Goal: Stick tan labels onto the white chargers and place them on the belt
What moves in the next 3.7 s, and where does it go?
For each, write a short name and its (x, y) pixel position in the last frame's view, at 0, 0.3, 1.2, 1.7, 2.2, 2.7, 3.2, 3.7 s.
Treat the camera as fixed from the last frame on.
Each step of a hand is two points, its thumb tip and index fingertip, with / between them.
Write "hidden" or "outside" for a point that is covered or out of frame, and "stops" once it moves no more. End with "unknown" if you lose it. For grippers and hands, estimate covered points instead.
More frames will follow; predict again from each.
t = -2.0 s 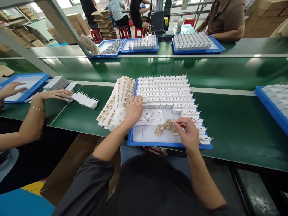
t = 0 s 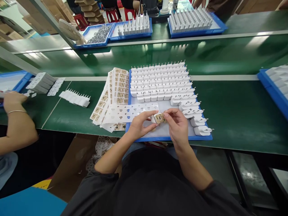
white charger: (157, 118) (157, 118) (155, 117) (156, 116) (155, 117) (154, 118) (155, 120) (145, 112)
left hand: (157, 124)/(158, 113) (158, 125)/(158, 113) (156, 124)/(156, 112) (156, 125)/(156, 117) (156, 125)/(154, 118) (156, 124)/(154, 119) (157, 126)/(155, 116) (148, 117)/(146, 107)
right hand: (165, 113)/(165, 114) (164, 113)/(166, 114) (160, 114)/(162, 111) (156, 116)/(160, 114) (156, 118)/(158, 114) (159, 117)/(158, 116) (160, 117)/(159, 117) (167, 116)/(166, 114)

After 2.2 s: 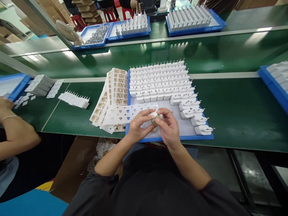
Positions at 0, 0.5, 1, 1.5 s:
white charger: (155, 118) (154, 119) (155, 121) (145, 112)
tan label: (155, 121) (155, 121) (156, 121) (163, 120)
left hand: (156, 125)/(154, 118) (156, 125)/(154, 120) (158, 127)/(155, 116) (148, 117)/(145, 108)
right hand: (156, 119)/(158, 114) (159, 118)/(158, 117) (160, 118)/(159, 117) (167, 116)/(166, 114)

